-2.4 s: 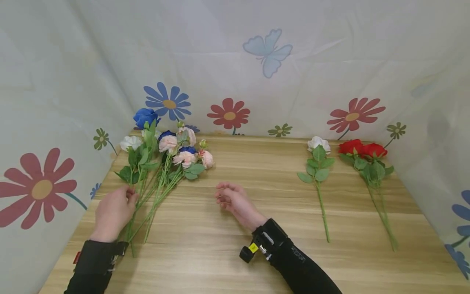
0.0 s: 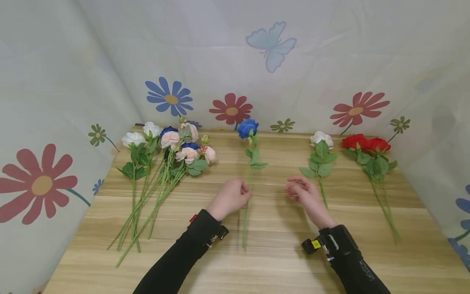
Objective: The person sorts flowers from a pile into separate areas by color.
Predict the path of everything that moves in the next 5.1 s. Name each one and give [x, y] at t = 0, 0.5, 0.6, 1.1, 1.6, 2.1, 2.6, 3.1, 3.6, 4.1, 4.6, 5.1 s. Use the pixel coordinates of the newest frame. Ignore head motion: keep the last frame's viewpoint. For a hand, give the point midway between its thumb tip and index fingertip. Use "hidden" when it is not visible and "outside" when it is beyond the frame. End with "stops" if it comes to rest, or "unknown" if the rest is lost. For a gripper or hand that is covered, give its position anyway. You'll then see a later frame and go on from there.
blue rose: [251, 163] [267, 168] [268, 168] [273, 169] stops
left hand: [253, 194] [268, 197] [269, 197] [272, 200] [273, 202] [277, 199] [265, 193] [237, 186] [200, 185] [168, 191] [166, 201] [161, 205]
right hand: [291, 181] [300, 182] [300, 183] [302, 184] [302, 185] [302, 185] [296, 185] [280, 181] [258, 180] [239, 183] [234, 187] [234, 188]

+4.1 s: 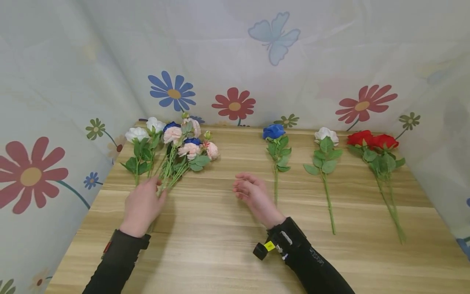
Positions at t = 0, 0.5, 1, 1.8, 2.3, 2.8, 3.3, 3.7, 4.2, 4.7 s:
pink flower sprig: [173, 156] [173, 156] [173, 156] [174, 156] [175, 153] [180, 146] [211, 151] [229, 154] [232, 161] [231, 163]
left hand: [170, 186] [168, 196] [163, 200] [173, 196] [176, 192] [181, 189] [210, 193] [229, 194] [235, 199] [230, 190]
right hand: [241, 179] [235, 183] [235, 184] [235, 186] [238, 186] [243, 186] [252, 184] [257, 184] stops

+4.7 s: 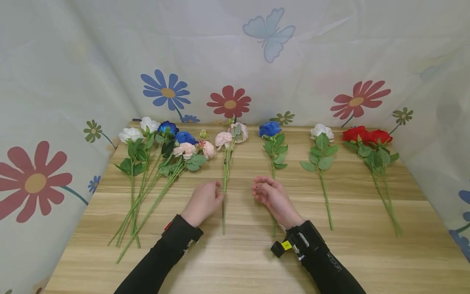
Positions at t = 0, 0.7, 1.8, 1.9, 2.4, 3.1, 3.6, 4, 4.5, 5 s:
pink flower sprig: [175, 174] [175, 174] [175, 174] [175, 174] [175, 174] [175, 174] [176, 176] [179, 177] [180, 173] [185, 162]
left hand: [227, 189] [231, 192] [199, 186] [193, 187] [170, 190] [158, 204] [165, 207] [171, 210] [179, 210] [188, 201]
right hand: [258, 182] [259, 182] [250, 184] [247, 185] [231, 191] [221, 195] [222, 196] [224, 196] [225, 197] [229, 197]

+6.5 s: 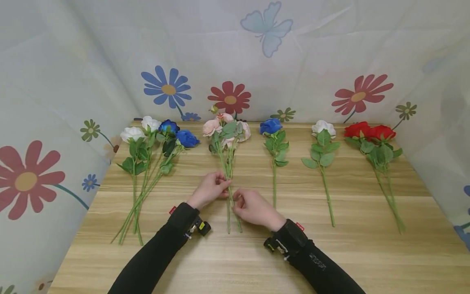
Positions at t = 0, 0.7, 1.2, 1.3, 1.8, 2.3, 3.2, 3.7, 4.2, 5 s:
left hand: [234, 182] [229, 185] [229, 188] [227, 186] [208, 186] [169, 188] [140, 197] [141, 198] [139, 203] [144, 200]
right hand: [237, 202] [233, 204] [236, 202] [236, 201] [239, 193] [233, 191] [217, 195] stops

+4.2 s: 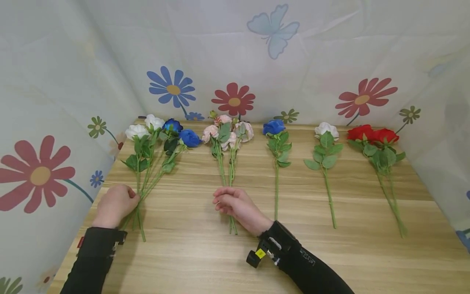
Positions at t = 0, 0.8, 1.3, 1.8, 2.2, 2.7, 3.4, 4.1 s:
two-tone blue rose with dark leaves: [163, 158] [163, 157] [159, 149] [172, 139] [206, 134] [246, 120] [276, 136] [287, 140]
left hand: [142, 200] [147, 197] [150, 195] [167, 187] [201, 182] [242, 178] [266, 188] [275, 195]
right hand: [220, 195] [222, 195] [223, 194] [230, 189] [240, 179] [260, 165] [273, 159] [284, 160]

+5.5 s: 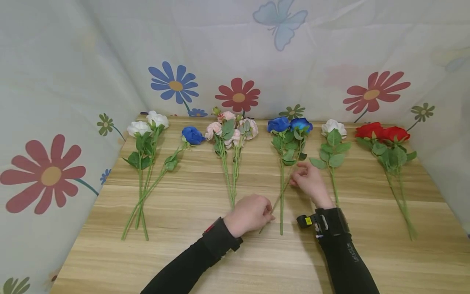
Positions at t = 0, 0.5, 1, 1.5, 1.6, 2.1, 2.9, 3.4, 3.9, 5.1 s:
blue rose: [170, 163] [170, 163] [170, 163] [170, 163] [170, 163] [170, 163] [170, 163] [169, 164] [170, 163] [179, 132]
left hand: [274, 214] [273, 207] [256, 185] [227, 171] [223, 170] [203, 167] [169, 171] [164, 180] [164, 180] [180, 157]
right hand: [297, 168] [299, 165] [292, 161] [274, 161] [270, 162] [253, 169] [213, 177] [214, 179] [216, 178] [225, 172]

